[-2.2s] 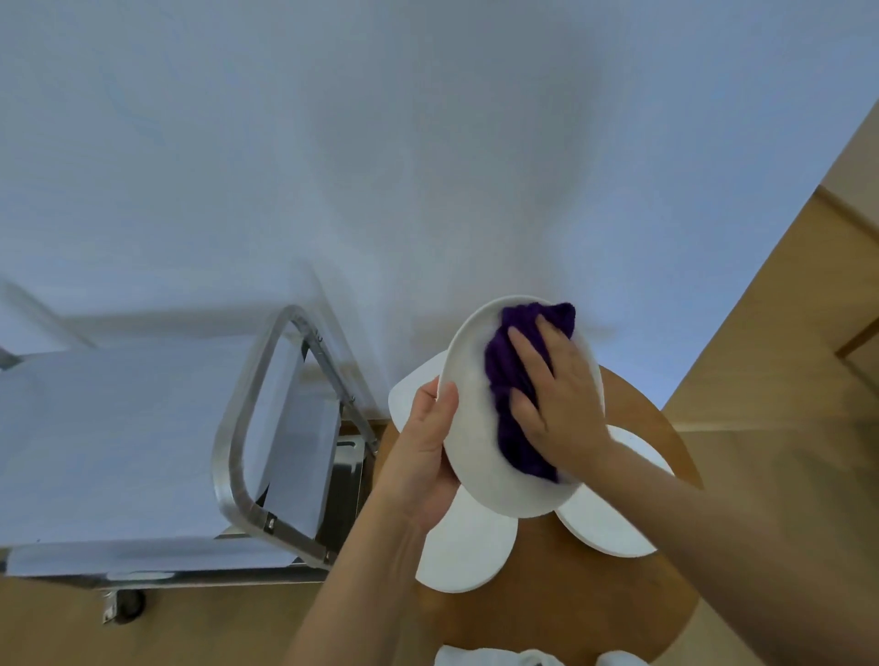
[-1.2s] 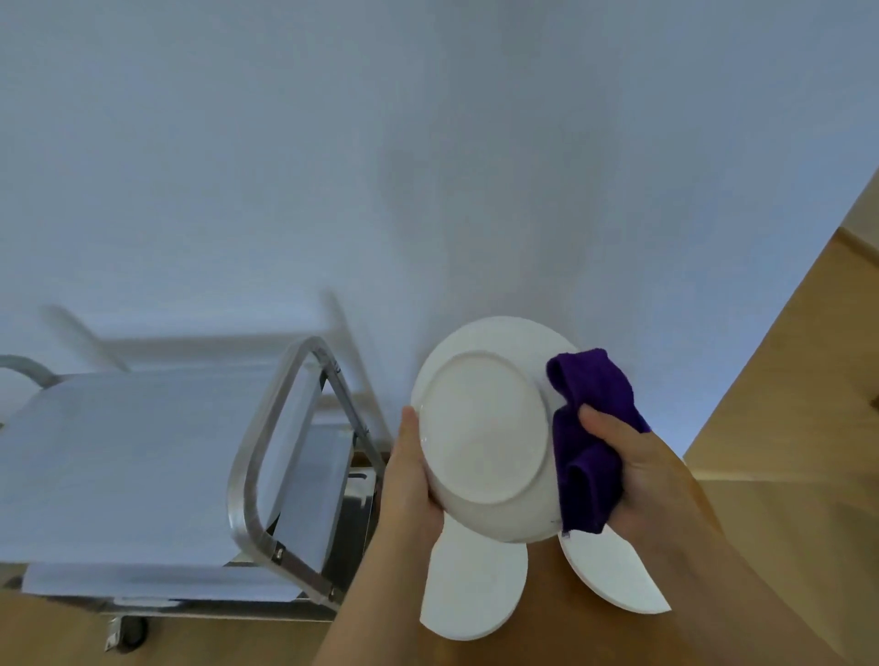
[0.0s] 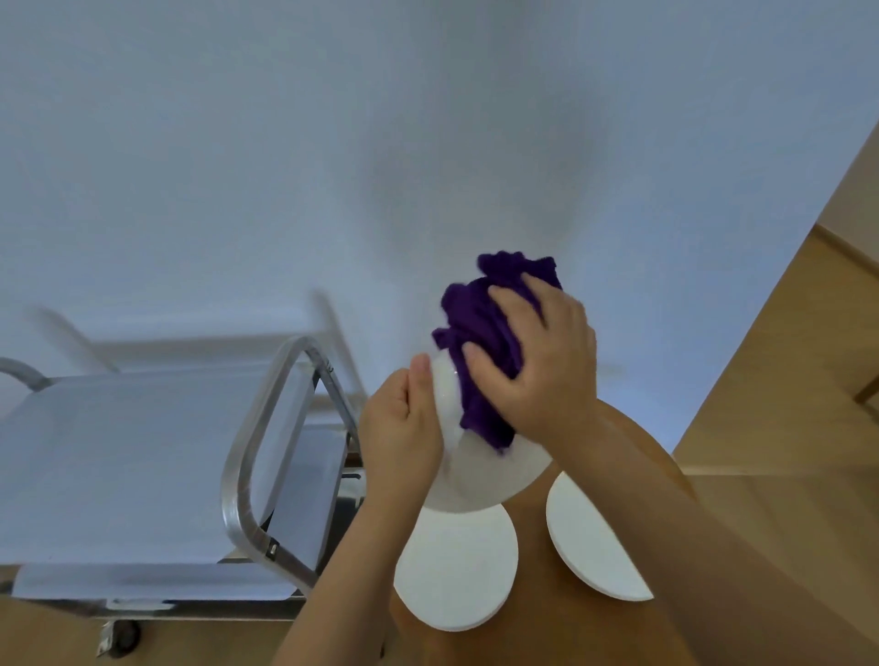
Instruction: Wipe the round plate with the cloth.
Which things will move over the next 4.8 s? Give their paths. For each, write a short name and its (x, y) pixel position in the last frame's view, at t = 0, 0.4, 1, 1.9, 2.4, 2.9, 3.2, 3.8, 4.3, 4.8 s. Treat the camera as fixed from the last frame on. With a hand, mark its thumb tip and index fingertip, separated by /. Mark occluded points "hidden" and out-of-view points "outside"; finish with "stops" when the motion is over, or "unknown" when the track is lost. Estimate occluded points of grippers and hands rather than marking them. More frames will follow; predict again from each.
purple cloth: (489, 336) (561, 346) (577, 344) (595, 403) (614, 455) (516, 375) (448, 484) (546, 502) (547, 526) (575, 541)
round white plate: (492, 412) (453, 345) (500, 387) (504, 368) (498, 410) (515, 440) (460, 426) (443, 539) (453, 548) (452, 558)
left hand: (414, 352)/(424, 411) (324, 332)/(368, 339) (410, 318)/(460, 317) (526, 450)/(555, 391) (414, 368)/(397, 368) (448, 391)/(472, 391) (398, 388)/(420, 395) (400, 504)/(410, 513) (402, 536)/(403, 552) (400, 557)/(389, 572)
right hand: (469, 337)/(491, 291) (528, 353)/(564, 305) (552, 333)/(559, 317) (599, 306)/(519, 342) (574, 411)/(560, 401) (496, 379)/(504, 351) (444, 511)/(430, 486) (539, 491)/(544, 465) (539, 517)/(543, 491) (566, 532)/(571, 505)

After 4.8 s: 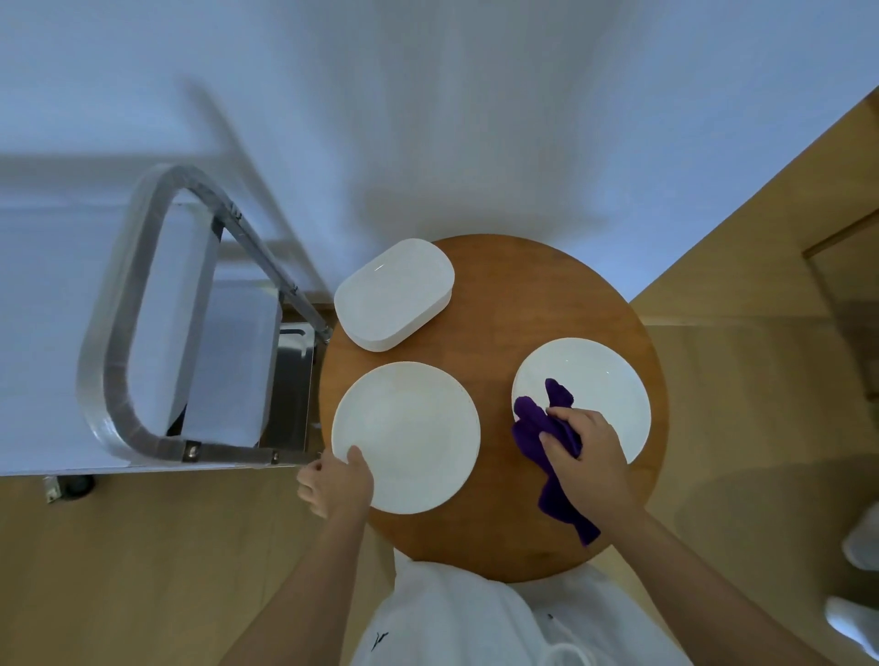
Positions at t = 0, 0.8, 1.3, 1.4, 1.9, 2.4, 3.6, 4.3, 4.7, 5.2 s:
purple cloth: (548, 444) (635, 446) (654, 457) (655, 460) (661, 444) (638, 358) (447, 367) (592, 452) (612, 510) (432, 353)
round white plate: (582, 404) (582, 404) (581, 397) (581, 396) (592, 391) (610, 431) (498, 383) (511, 372) (489, 385) (477, 365)
left hand: (349, 448)/(338, 459) (532, 406)/(507, 403) (518, 386)/(511, 389) (519, 379)/(506, 383) (525, 364)/(524, 376) (518, 384)/(520, 386) (369, 321)/(417, 320) (332, 311)/(355, 325) (330, 336)/(390, 322) (383, 311)/(421, 314)
right hand: (540, 435)/(547, 405) (635, 431)/(637, 410) (658, 442)/(658, 421) (657, 442)/(656, 423) (658, 431)/(678, 407) (604, 366)/(650, 320) (407, 424)/(393, 343) (538, 406)/(552, 331) (589, 436)/(555, 389) (447, 388)/(430, 311)

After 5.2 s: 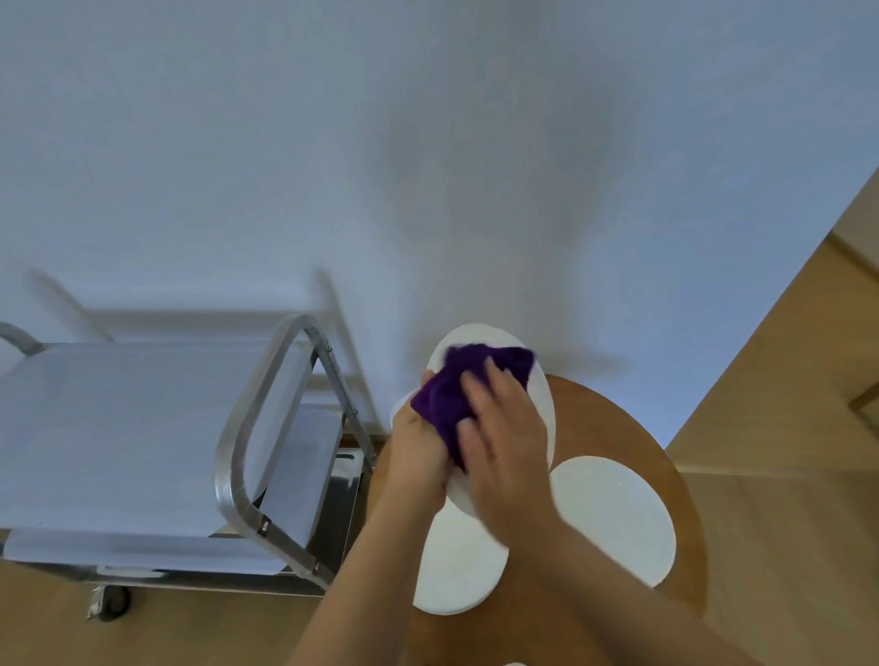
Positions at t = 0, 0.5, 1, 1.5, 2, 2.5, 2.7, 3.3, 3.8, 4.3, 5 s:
purple cloth: (461, 387) (506, 387) (481, 444) (548, 400) (558, 466) (557, 412) (468, 409) (495, 471) (446, 530) (530, 570) (529, 550)
round white plate: (492, 415) (474, 438) (443, 370) (504, 381) (486, 383) (466, 444) (498, 457) (474, 506) (458, 491) (441, 516) (445, 542)
left hand: (435, 380)/(458, 384) (421, 385)/(454, 405) (389, 326)/(418, 332) (520, 396)/(509, 442) (451, 380)/(413, 336) (398, 403)/(407, 403) (425, 418)/(446, 418) (422, 453)/(439, 464) (402, 453)/(423, 471) (384, 485)/(393, 503) (389, 536)/(369, 550)
right hand: (470, 406)/(461, 365) (481, 318)/(481, 343) (491, 391)/(479, 368) (547, 318)/(524, 346) (542, 410)/(538, 398) (532, 370)/(549, 377) (451, 430)/(445, 389) (482, 489)/(476, 448) (444, 559)/(422, 523) (526, 552)/(517, 551) (525, 535)/(519, 517)

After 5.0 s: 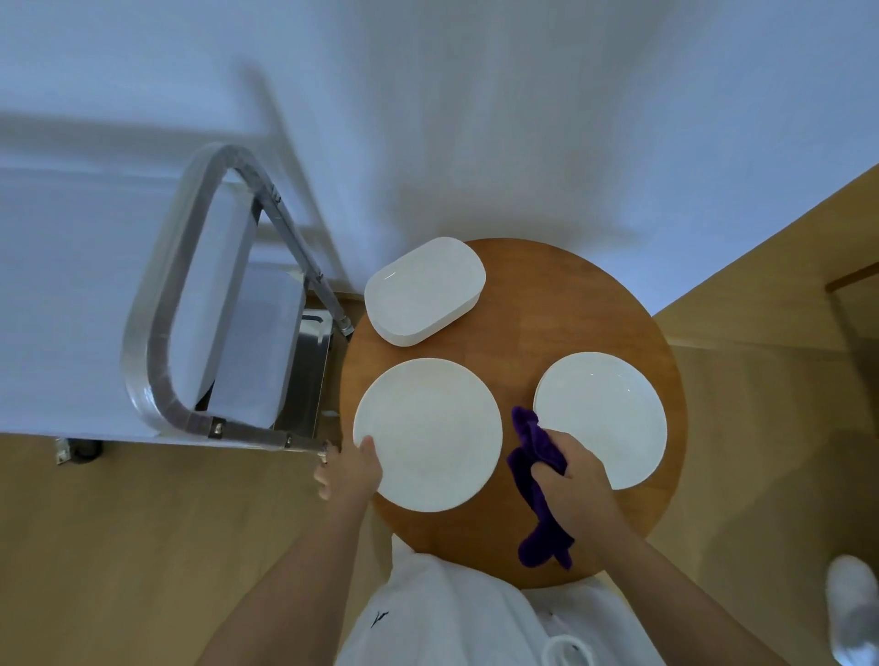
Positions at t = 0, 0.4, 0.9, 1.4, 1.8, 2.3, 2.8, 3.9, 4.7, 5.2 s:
purple cloth: (534, 481) (584, 471) (657, 453) (658, 449) (659, 458) (643, 397) (569, 322) (494, 380) (730, 459) (716, 307)
round white plate: (600, 419) (600, 419) (600, 419) (596, 415) (603, 410) (620, 387) (644, 423) (561, 363) (562, 364) (515, 363)
left hand: (367, 434)/(345, 442) (504, 409)/(491, 389) (553, 423)/(528, 418) (543, 405)/(536, 407) (560, 378)/(546, 379) (540, 334)/(547, 341) (511, 356)/(552, 341) (412, 271)/(472, 294) (389, 308)/(460, 330) (414, 259)/(425, 346)
right hand: (528, 460)/(527, 447) (579, 450)/(582, 437) (656, 438)/(661, 432) (654, 428)/(657, 421) (664, 424)/(672, 419) (611, 393)/(671, 351) (549, 337)/(574, 259) (442, 478)/(445, 349) (681, 451)/(645, 322) (774, 257)/(720, 241)

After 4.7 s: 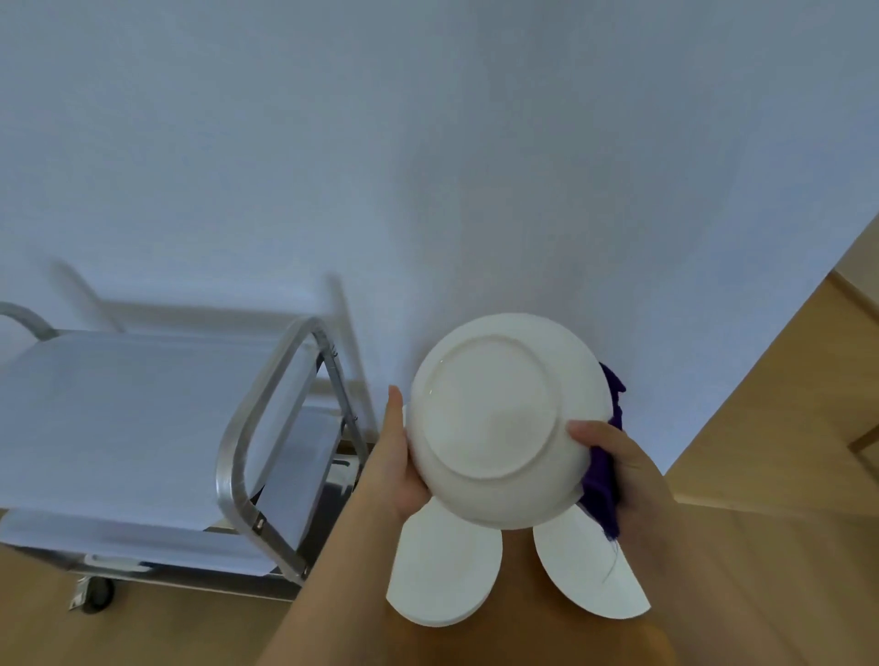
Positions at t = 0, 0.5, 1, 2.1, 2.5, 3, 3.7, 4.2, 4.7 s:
purple cloth: (602, 460) (590, 380) (543, 358) (505, 363) (482, 372) (578, 447) (464, 488) (452, 420) (487, 516)
round white plate: (510, 420) (473, 405) (475, 390) (477, 354) (456, 358) (481, 388) (480, 424) (502, 476) (445, 502)
left hand: (406, 383)/(451, 409) (418, 346)/(423, 398) (407, 332)/(417, 394) (447, 311)/(473, 349) (391, 324)/(429, 335) (381, 345)/(411, 357) (410, 372)/(425, 382) (429, 421)/(453, 421) (383, 463)/(388, 468)
right hand: (560, 443)/(550, 388) (598, 346)/(589, 347) (550, 309)/(526, 320) (510, 295)/(503, 277) (461, 393)/(453, 366) (563, 361)/(552, 358) (441, 514)/(448, 470) (442, 407)/(456, 390) (468, 490)/(468, 475)

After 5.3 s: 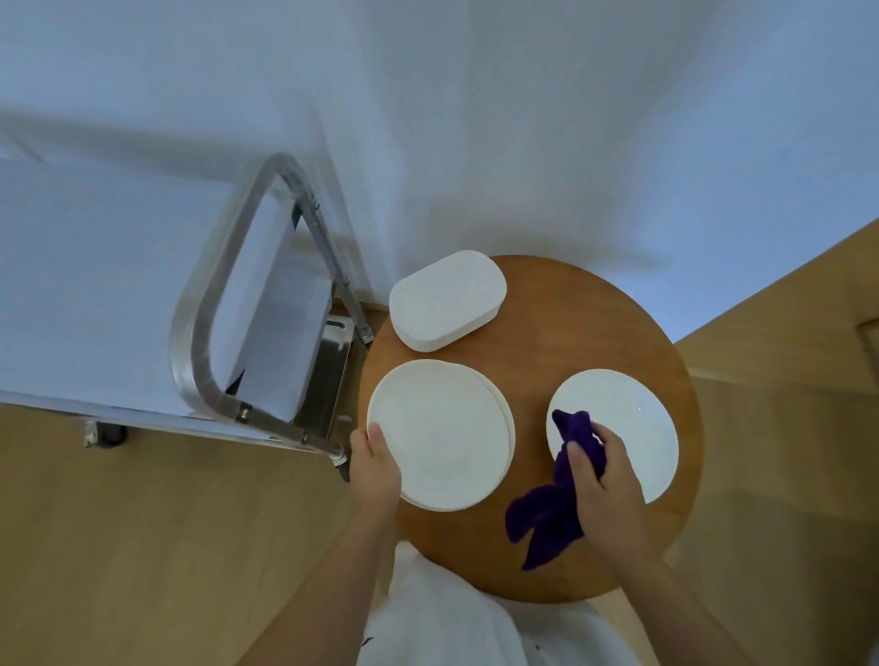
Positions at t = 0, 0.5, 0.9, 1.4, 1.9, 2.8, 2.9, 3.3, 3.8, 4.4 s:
purple cloth: (560, 488) (550, 482) (606, 499) (662, 523) (679, 504) (634, 360) (601, 335) (523, 408) (619, 320) (517, 397)
round white plate: (613, 437) (613, 437) (613, 437) (613, 437) (604, 436) (640, 441) (643, 429) (584, 347) (628, 373) (553, 324)
left hand: (375, 423)/(372, 428) (374, 441)/(364, 451) (536, 444)/(528, 440) (549, 442)/(542, 452) (552, 430)/(541, 430) (533, 382)/(539, 391) (523, 367)/(539, 380) (429, 293)/(463, 307) (519, 290)/(517, 331) (417, 223)/(437, 271)
right hand: (567, 444)/(584, 421) (552, 436)/(569, 411) (616, 452)/(615, 453) (667, 480)/(663, 488) (697, 459)/(688, 468) (637, 346)/(684, 309) (594, 318)/(647, 266) (517, 420)/(495, 353) (631, 301)/(662, 251) (509, 451)/(521, 388)

